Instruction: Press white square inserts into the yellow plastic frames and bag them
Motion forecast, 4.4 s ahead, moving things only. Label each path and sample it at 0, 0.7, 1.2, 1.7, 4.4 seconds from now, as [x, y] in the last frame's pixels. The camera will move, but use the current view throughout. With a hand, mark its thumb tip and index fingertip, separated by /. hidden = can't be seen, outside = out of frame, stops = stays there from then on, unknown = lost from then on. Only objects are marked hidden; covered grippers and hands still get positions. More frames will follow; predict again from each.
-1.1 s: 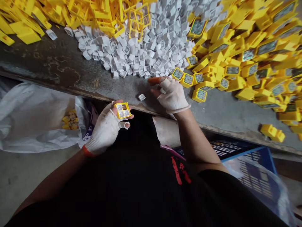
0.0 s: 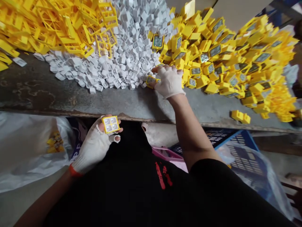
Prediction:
yellow plastic grid frame: [103, 44] [103, 44] [103, 44] [103, 44] [107, 51]
yellow plastic housing: [151, 81] [139, 106] [139, 106] [107, 126] hidden
left hand: [109, 121]/[109, 118] [111, 123]/[110, 119] [107, 122]/[108, 120] [102, 118]/[106, 114] [60, 119]/[69, 117]
right hand: [149, 85]/[151, 74] [154, 105]/[149, 95] [147, 101]/[135, 85] [116, 132]/[107, 114] [104, 51]/[104, 53]

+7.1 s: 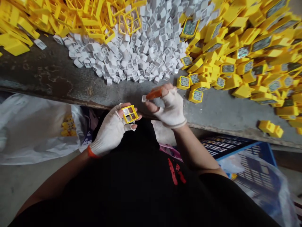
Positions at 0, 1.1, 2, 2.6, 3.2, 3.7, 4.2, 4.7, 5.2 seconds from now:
yellow plastic grid frame: [130, 114] [124, 115] [119, 108] [135, 121] [138, 123] [134, 121] [132, 120] [132, 121] [126, 124]
yellow plastic housing: [184, 82] [184, 82] [184, 82] [184, 82] [184, 82] [186, 82] [163, 98] [159, 99] [135, 122]
white square insert: [144, 98] [125, 110] hidden hidden hidden hidden hidden hidden hidden
white square insert: hidden hidden [131, 106] [137, 116] [144, 126] hidden hidden hidden hidden
left hand: [127, 108]/[128, 107] [120, 110]/[121, 107] [119, 113]/[112, 100] [137, 121]/[134, 110] [144, 135]/[137, 114] [135, 120]/[135, 111] [134, 116]/[132, 111] [130, 114]/[133, 113] [129, 117]/[134, 117]
right hand: [141, 100]/[143, 98] [133, 109]/[136, 110] [134, 102]/[132, 104] [139, 127]/[138, 127] [142, 133]/[141, 129] [175, 83]/[175, 76] [165, 104]/[163, 89] [150, 106]/[155, 92] [137, 131]/[128, 113]

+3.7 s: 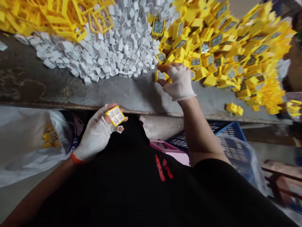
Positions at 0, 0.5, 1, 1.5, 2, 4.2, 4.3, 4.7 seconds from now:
yellow plastic grid frame: [116, 116] [114, 115] [114, 117] [108, 120] [106, 123] hidden hidden hidden
yellow plastic grid frame: hidden hidden hidden hidden hidden [64, 40] [72, 47] [106, 109]
yellow plastic housing: [162, 76] [145, 94] [139, 95] [115, 117] [111, 119] hidden hidden hidden
left hand: [114, 114]/[116, 107] [113, 111]/[113, 107] [110, 110]/[115, 109] [108, 112]/[115, 113] [117, 125]/[111, 112] [34, 131]/[41, 119] [46, 117]/[57, 110] [105, 105]/[107, 102]
right hand: [152, 78]/[153, 72] [147, 99]/[144, 85] [132, 102]/[136, 88] [120, 126]/[108, 109] [112, 132]/[108, 110] [71, 52]/[76, 53] [68, 60]/[82, 64] [121, 97]/[118, 92]

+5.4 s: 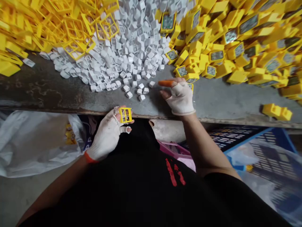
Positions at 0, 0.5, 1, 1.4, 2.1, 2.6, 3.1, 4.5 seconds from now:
yellow plastic grid frame: [125, 115] [123, 120] [111, 132] [102, 133] [112, 127] [118, 121] [119, 121] [127, 122]
yellow plastic housing: [190, 87] [190, 87] [190, 87] [190, 87] [190, 87] [190, 87] [190, 87] [167, 94]
white square insert: [152, 84] [139, 109] [109, 136] [101, 137] [110, 131] [117, 125] [117, 124] [124, 126]
white square insert: hidden hidden [117, 111] [114, 119] [114, 123] [118, 117] [121, 117] [130, 119]
white square insert: hidden hidden hidden hidden [141, 91] [133, 105] [123, 123] [129, 126]
white square insert: hidden hidden hidden hidden hidden [144, 94] [144, 94] [124, 119]
left hand: [125, 110]/[125, 109] [120, 116]/[121, 112] [108, 130]/[109, 126] [99, 132]/[100, 127] [110, 124]/[111, 122] [117, 119]/[116, 115] [116, 118]/[117, 117] [124, 121]/[125, 117]
right hand: [157, 92]/[152, 85] [136, 110]/[135, 107] [123, 120]/[118, 114] [111, 122]/[110, 116] [140, 94]/[139, 88] [131, 118]/[124, 116] [147, 97]/[143, 93] [165, 90]/[164, 85]

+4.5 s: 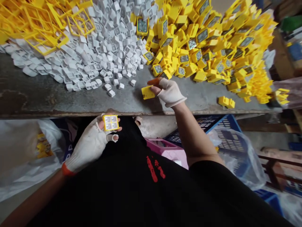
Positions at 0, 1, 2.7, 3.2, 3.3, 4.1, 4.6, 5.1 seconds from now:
yellow plastic grid frame: [111, 122] [104, 125] hidden hidden hidden hidden hidden hidden
yellow plastic grid frame: hidden hidden hidden [47, 54] [48, 54] [87, 125] [100, 123] [104, 126]
yellow plastic housing: [148, 93] [109, 123] hidden hidden hidden hidden hidden hidden
white square insert: hidden hidden hidden hidden hidden hidden [110, 117] [102, 130]
right hand: [146, 89]/[145, 85] [113, 133]/[104, 113] [45, 137]/[33, 127] [47, 53]/[39, 52] [43, 50]/[41, 51] [114, 97]/[111, 94] [106, 128]/[111, 118] [115, 120]/[111, 113]

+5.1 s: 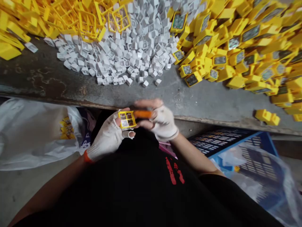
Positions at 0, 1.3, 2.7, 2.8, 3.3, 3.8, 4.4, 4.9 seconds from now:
yellow plastic grid frame: [127, 120] [132, 116] [125, 114] [125, 114] [133, 116] [128, 116] stops
yellow plastic housing: [186, 70] [186, 70] [186, 70] [186, 70] [186, 70] [183, 64] [160, 94] [139, 114]
white square insert: [125, 124] [129, 119] [122, 117] [123, 118] hidden hidden hidden hidden
white square insert: hidden [135, 112] [127, 110] [126, 110] hidden hidden hidden hidden
white square insert: hidden hidden [140, 88] [136, 105] [135, 119] [131, 119] [129, 120] hidden
left hand: [124, 114]/[127, 110] [130, 111]/[131, 109] [123, 110]/[123, 109] [124, 110]/[123, 107] [134, 115]/[129, 109] [129, 113]/[124, 109] [126, 111]/[125, 111] [125, 111]/[126, 106]
right hand: [138, 116]/[133, 109] [149, 107]/[143, 101] [135, 92]/[133, 91] [134, 107]/[132, 104] [130, 126]/[127, 122] [173, 67]/[175, 66] [173, 88]/[165, 83] [137, 124]/[133, 101]

